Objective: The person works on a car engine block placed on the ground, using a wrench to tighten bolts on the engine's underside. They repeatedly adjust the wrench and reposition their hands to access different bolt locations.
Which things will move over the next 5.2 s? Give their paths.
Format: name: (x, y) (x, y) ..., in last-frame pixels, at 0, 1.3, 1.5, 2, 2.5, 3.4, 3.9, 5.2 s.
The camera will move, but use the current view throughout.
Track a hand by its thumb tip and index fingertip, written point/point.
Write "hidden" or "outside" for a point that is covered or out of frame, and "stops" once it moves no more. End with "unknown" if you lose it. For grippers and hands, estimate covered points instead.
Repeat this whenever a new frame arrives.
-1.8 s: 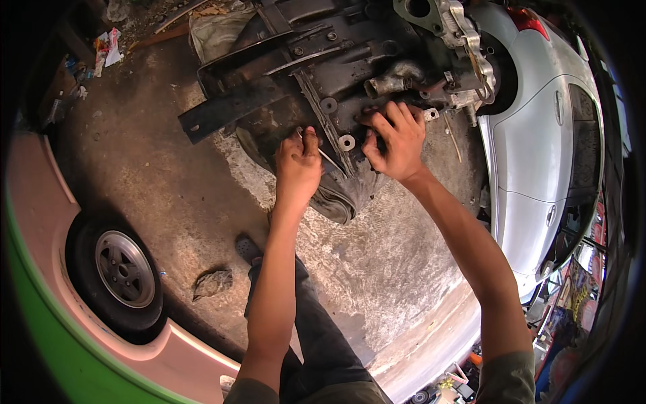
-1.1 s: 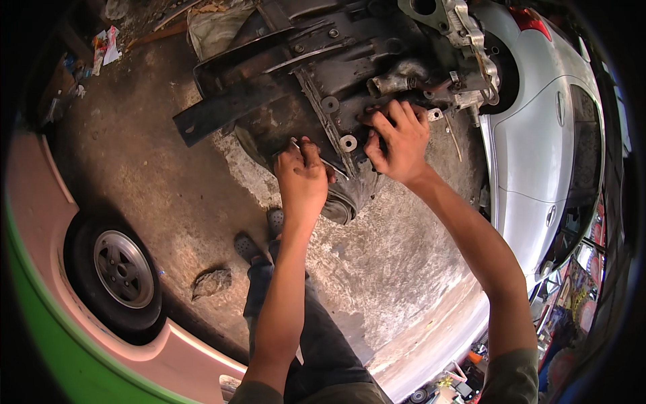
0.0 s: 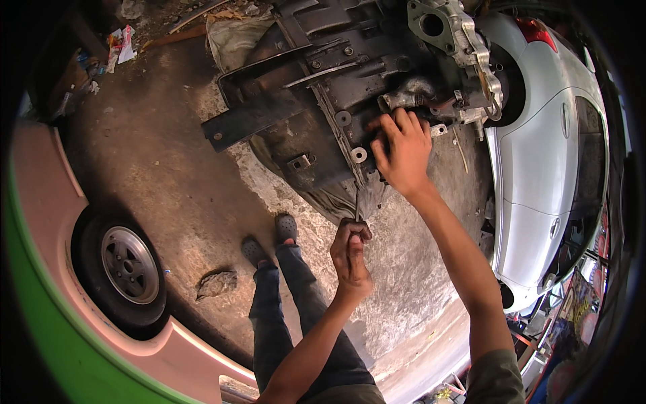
small silver combination wrench: (357, 210) (356, 201) (356, 201) (356, 201) (359, 203) (307, 216) (294, 222) (407, 266)
left hand: (354, 233)/(366, 230) (360, 206)/(361, 212) (363, 204)/(363, 205) (364, 196)/(362, 204) (365, 202)/(362, 204) (325, 213)/(317, 223) (315, 214)/(305, 226) (415, 270)/(404, 275)
right hand: (375, 140)/(377, 127) (371, 146)/(374, 130) (372, 145)/(374, 130) (373, 144)/(375, 129) (367, 145)/(372, 132) (363, 192)/(364, 181) (358, 186)/(360, 176) (458, 292)/(476, 282)

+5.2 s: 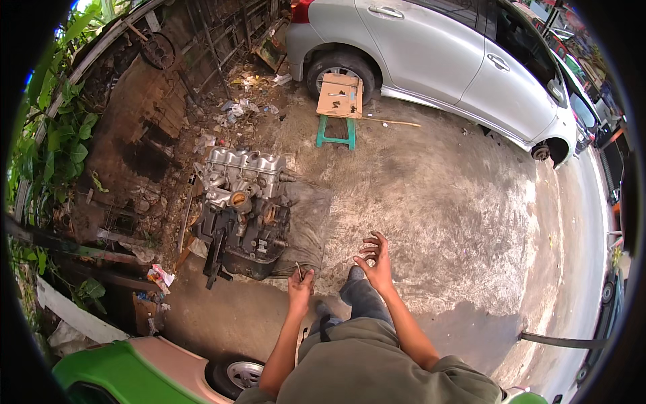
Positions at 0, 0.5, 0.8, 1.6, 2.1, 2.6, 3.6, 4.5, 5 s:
small silver combination wrench: (300, 273) (343, 188) (355, 150) (350, 96) (348, 101) (341, 107) (352, 73) (383, 148) (401, 207)
small dark bolt: hidden hidden hidden hidden hidden (355, 115) (360, 66) (394, 144) (412, 200)
left hand: (310, 270)/(304, 277) (354, 186)/(349, 190) (358, 142)/(363, 147) (352, 93)/(356, 96) (349, 97)/(352, 101) (342, 104)/(345, 106) (361, 70)/(358, 71) (396, 144)/(391, 144) (413, 200)/(408, 200)
right hand: (356, 256)/(369, 237) (397, 175)/(397, 177) (400, 141)/(400, 136) (375, 98)/(373, 96) (362, 111)/(361, 109) (357, 115)/(355, 113) (364, 67)/(362, 65) (397, 145)/(396, 145) (413, 199)/(412, 198)

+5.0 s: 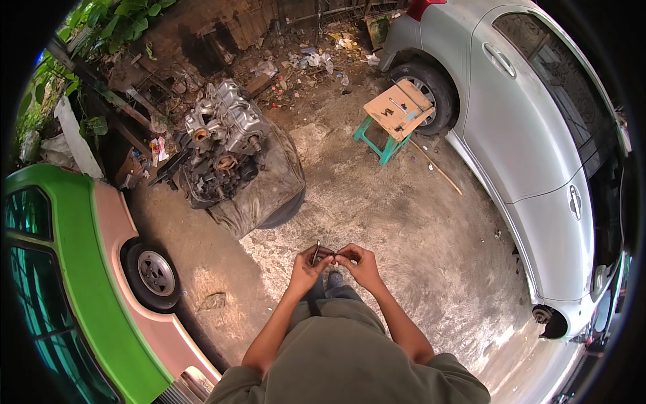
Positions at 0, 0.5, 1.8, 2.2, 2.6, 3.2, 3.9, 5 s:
small silver combination wrench: (316, 254) (247, 273) (200, 220) (207, 219) (215, 218) (215, 218) (219, 221) (218, 225)
small dark bolt: (334, 258) (263, 270) hidden hidden hidden hidden hidden hidden
left hand: (332, 258)/(331, 253) (262, 275)/(260, 272) (206, 212)/(207, 212) (213, 212)/(214, 212) (221, 210)/(221, 210) stops
right hand: (336, 257)/(338, 255) (264, 269)/(269, 270) (210, 187)/(205, 182) stops

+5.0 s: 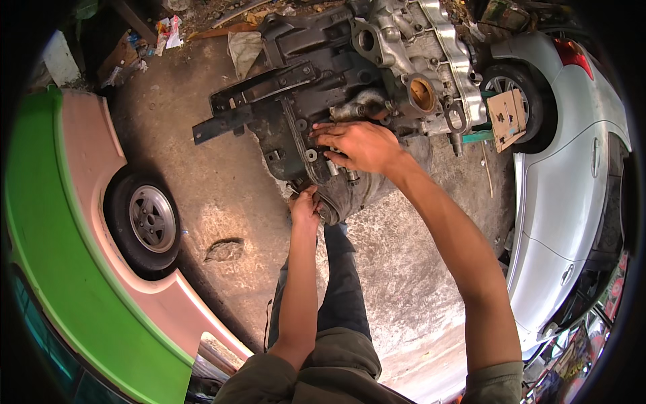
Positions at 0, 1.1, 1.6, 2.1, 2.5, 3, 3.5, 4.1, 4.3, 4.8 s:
small silver combination wrench: (302, 199) (304, 197) (310, 199) (315, 189) stops
left hand: (313, 183)/(312, 183) (318, 185)/(314, 182) (322, 180)/(322, 177) (326, 171)/(326, 174) (332, 173)/(330, 173) (339, 178)/(335, 172) (331, 177)/(334, 175) (337, 178)/(335, 177) (330, 176)/(332, 178) (339, 178)/(335, 175)
right hand: (331, 155)/(319, 140) (332, 155)/(321, 141) (336, 151)/(328, 141) (345, 147)/(334, 135) (349, 146)/(336, 131) stops

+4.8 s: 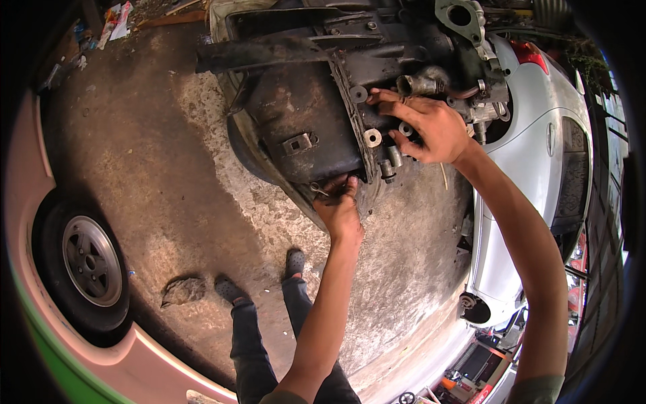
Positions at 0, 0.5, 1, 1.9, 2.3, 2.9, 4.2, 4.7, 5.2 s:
small silver combination wrench: (326, 194) (326, 195) (325, 192) (329, 196) (319, 200) (326, 195) (350, 211) (349, 212) (342, 212)
left hand: (353, 178)/(347, 175) (349, 174)/(346, 178) (352, 176)/(347, 173) (353, 179)/(347, 174) (344, 180)/(339, 177) (345, 176)/(344, 175) (354, 192)/(346, 188) (353, 192)/(345, 186) (346, 191)/(343, 188)

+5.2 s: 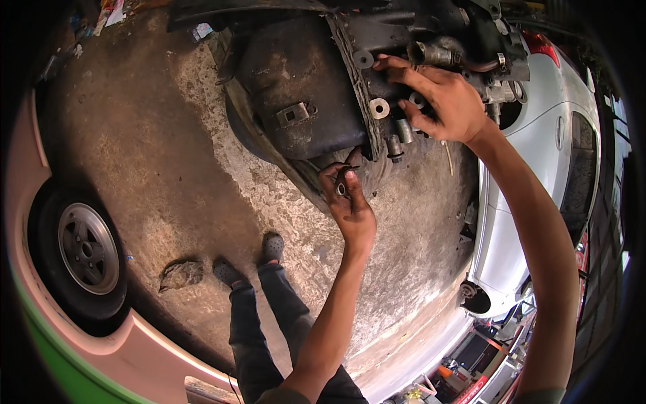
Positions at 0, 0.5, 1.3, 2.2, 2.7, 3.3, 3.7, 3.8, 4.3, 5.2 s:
small silver combination wrench: (343, 193) (341, 189) (336, 179) (327, 189) (340, 183) (345, 187) (333, 186) (332, 185) (314, 194) (332, 174)
small dark bolt: (351, 168) (350, 166) hidden hidden hidden hidden hidden hidden (341, 175) hidden
left hand: (348, 170)/(345, 167) (344, 167)/(345, 164) (362, 161)/(358, 155) (351, 171)/(348, 170) (365, 163)/(361, 153) (359, 175)/(356, 159) (353, 170)/(344, 156) (347, 170)/(340, 157) (340, 173)/(333, 171) (357, 159)/(353, 157)
right hand: (404, 102)/(392, 76) (409, 102)/(396, 78) (412, 105)/(398, 82) (405, 99)/(392, 72) (402, 98)/(389, 69) (398, 98)/(385, 68) (391, 101)/(377, 70) (391, 102)/(377, 71) (394, 101)/(382, 72) (415, 107)/(396, 79)

